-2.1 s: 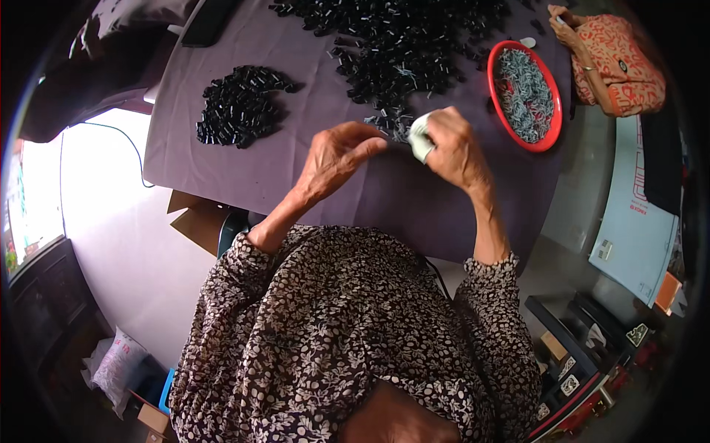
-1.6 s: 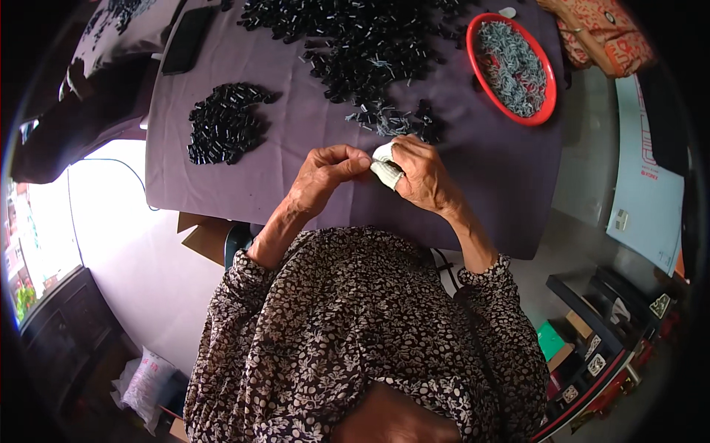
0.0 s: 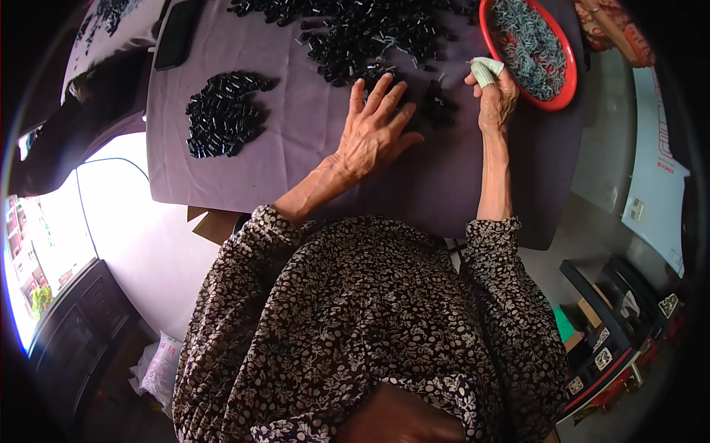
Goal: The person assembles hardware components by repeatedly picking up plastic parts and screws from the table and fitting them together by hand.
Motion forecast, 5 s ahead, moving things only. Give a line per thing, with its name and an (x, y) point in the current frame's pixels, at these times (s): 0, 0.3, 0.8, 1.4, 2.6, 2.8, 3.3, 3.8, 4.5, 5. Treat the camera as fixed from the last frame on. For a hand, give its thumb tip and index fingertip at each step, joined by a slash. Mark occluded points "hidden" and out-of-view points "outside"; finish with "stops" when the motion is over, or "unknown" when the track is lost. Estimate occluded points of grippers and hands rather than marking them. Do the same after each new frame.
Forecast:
small black plastic part: hidden hidden hidden hidden hidden hidden (372, 55) (354, 46) (346, 34) (358, 42)
small grey screw: (468, 62) (469, 62) (457, 57) (457, 57) (451, 55) (451, 54) (456, 52) (376, 42) (360, 36) (363, 38)
small heap of black parts and grey screws: (422, 107) (416, 107) (420, 104) (413, 106) (406, 105) stops
left hand: (416, 135)/(412, 103) (393, 141)/(397, 106) (427, 133)/(425, 101) (396, 136)/(398, 112) (377, 81)/(375, 73) (375, 80)/(372, 73) (357, 54)/(371, 42) (339, 47)/(357, 30) (325, 40)/(336, 30) (336, 45)/(344, 37)
right hand: (478, 68)/(472, 62) (477, 67)/(472, 61) (467, 61)/(462, 54) (465, 62)/(461, 55) (460, 60)/(456, 54) (460, 58)/(456, 52) (465, 55)/(458, 49) (409, 46)/(388, 27) (379, 38)/(371, 22) (383, 40)/(375, 23)

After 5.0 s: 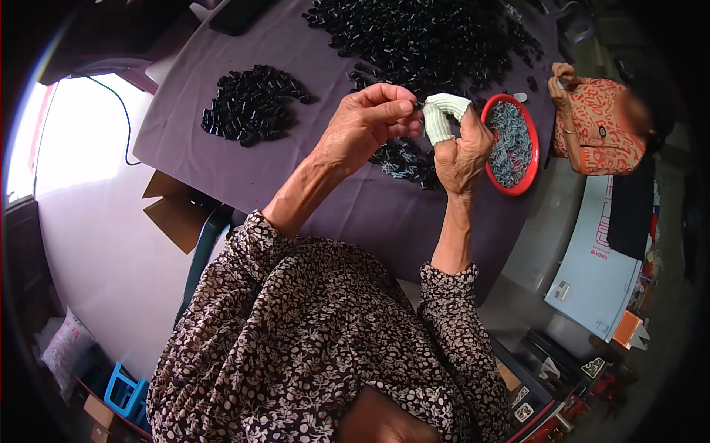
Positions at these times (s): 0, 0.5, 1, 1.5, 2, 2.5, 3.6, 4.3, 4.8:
small black plastic part: (418, 105) (420, 109) (422, 113) (416, 104) (405, 91) (405, 96) (422, 114) (409, 95) (414, 96)
small black plastic cap: hidden hidden hidden hidden hidden hidden (424, 125) (420, 112) (418, 102)
left hand: (403, 99)/(410, 96) (407, 102)/(413, 100) (413, 112)/(415, 108) (412, 107)/(414, 101) (400, 95)/(403, 90) (399, 98)/(400, 94) (414, 116)/(418, 112) (403, 100)/(404, 94) (408, 100)/(408, 93)
right hand: (436, 112)/(437, 98) (442, 117)/(440, 101) (441, 119)/(438, 106) (432, 109)/(432, 94) (447, 127)/(448, 114) (420, 152)/(419, 145) (430, 136)/(430, 119) (420, 116)/(423, 105) (423, 109)/(425, 101)

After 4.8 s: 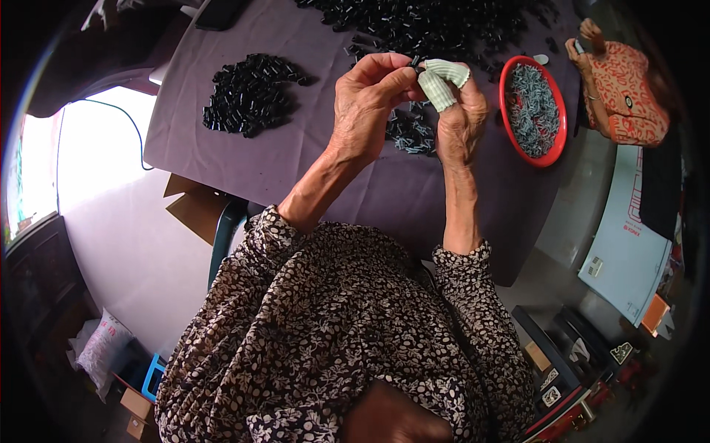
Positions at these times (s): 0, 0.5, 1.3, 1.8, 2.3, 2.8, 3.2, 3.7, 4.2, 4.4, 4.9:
small black plastic part: (415, 64) (423, 65) (425, 69) (421, 72) (416, 76) (431, 101) (421, 106) hidden hidden hidden hidden
small black plastic cap: (420, 70) (444, 65) (431, 65) (424, 69) (418, 76) hidden hidden hidden hidden hidden hidden
left hand: (408, 70)/(408, 61) (414, 70)/(417, 62) (422, 74)/(424, 65) (416, 71)/(417, 67) (410, 74)/(416, 80) (421, 96)/(425, 101) (416, 106)/(420, 113) (416, 127)/(418, 133) (420, 143)/(421, 149) (418, 147)/(420, 153) (418, 150)/(417, 156)
right hand: (427, 78)/(428, 68) (457, 74)/(450, 60) (445, 70)/(443, 56) (438, 74)/(434, 64) (424, 94)/(427, 68) (430, 108)/(433, 93) (425, 113)/(432, 110) (430, 132)/(432, 132) (420, 143)/(435, 147) (429, 148)/(435, 154) (413, 151)/(432, 155)

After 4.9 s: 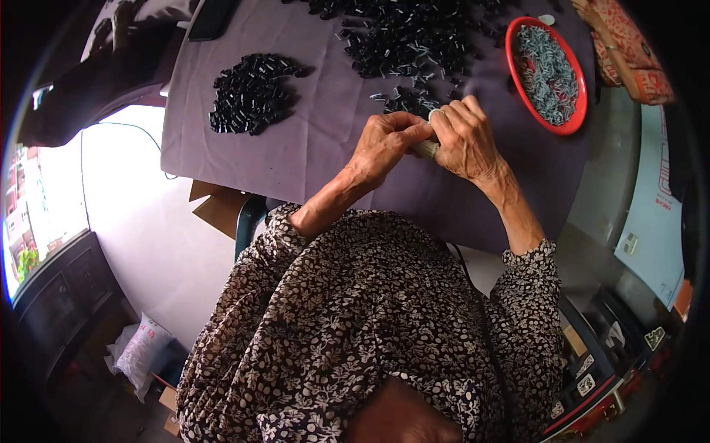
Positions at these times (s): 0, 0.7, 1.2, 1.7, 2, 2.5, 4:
left hand: (427, 126)/(428, 132) (428, 136)/(430, 142) (302, 81)/(297, 74) (264, 88)/(256, 79) (311, 107)/(308, 98) (380, 132)/(384, 121) (375, 95)/(380, 86)
right hand: (424, 128)/(443, 129) (435, 130)/(443, 138) (474, 104)/(479, 95) (472, 97)/(471, 91) (455, 90)/(451, 81) (456, 99)/(447, 89) (418, 88)/(410, 82)

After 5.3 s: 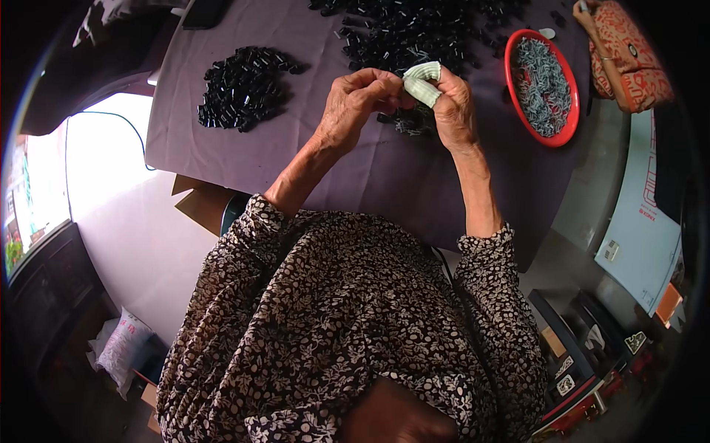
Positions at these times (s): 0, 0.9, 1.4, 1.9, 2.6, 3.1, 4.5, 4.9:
left hand: (392, 79)/(399, 87) (402, 89)/(406, 94) (400, 95)/(399, 86) (357, 86)/(358, 84) (338, 109)/(340, 99) (379, 145)/(378, 133) outside/(152, 430) (114, 352)/(53, 303)
right hand: (412, 84)/(404, 80) (417, 90)/(407, 83) (414, 87)/(408, 86) (432, 84)/(424, 84) (404, 87)/(404, 83) (493, 105)/(492, 103) (483, 132)/(492, 122) (483, 134)/(492, 123)

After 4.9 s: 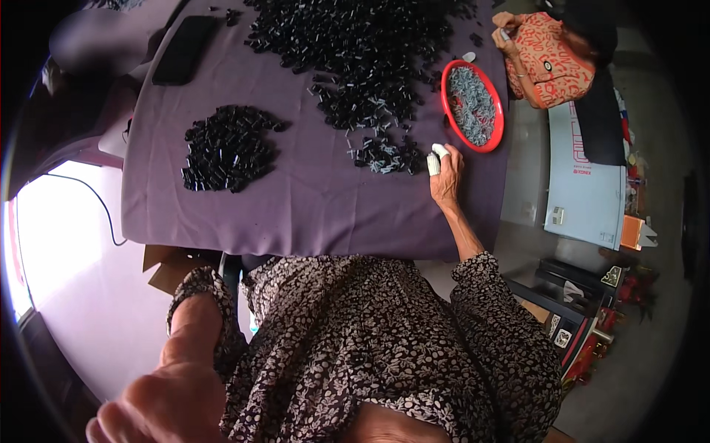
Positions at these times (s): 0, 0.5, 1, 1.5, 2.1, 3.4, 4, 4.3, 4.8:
left hand: (290, 425)/(149, 419) outside outside outside outside (456, 294)/(484, 258) (410, 270)/(395, 245) (366, 212)/(359, 203) (358, 202)/(355, 193)
right hand: (431, 157)/(436, 146) (430, 155)/(437, 144) (430, 153)/(435, 144) (430, 153)/(435, 144) (431, 154)/(436, 144) (419, 141)/(420, 132) (393, 136)/(380, 129) (408, 135)/(397, 126) (364, 135)/(359, 132)

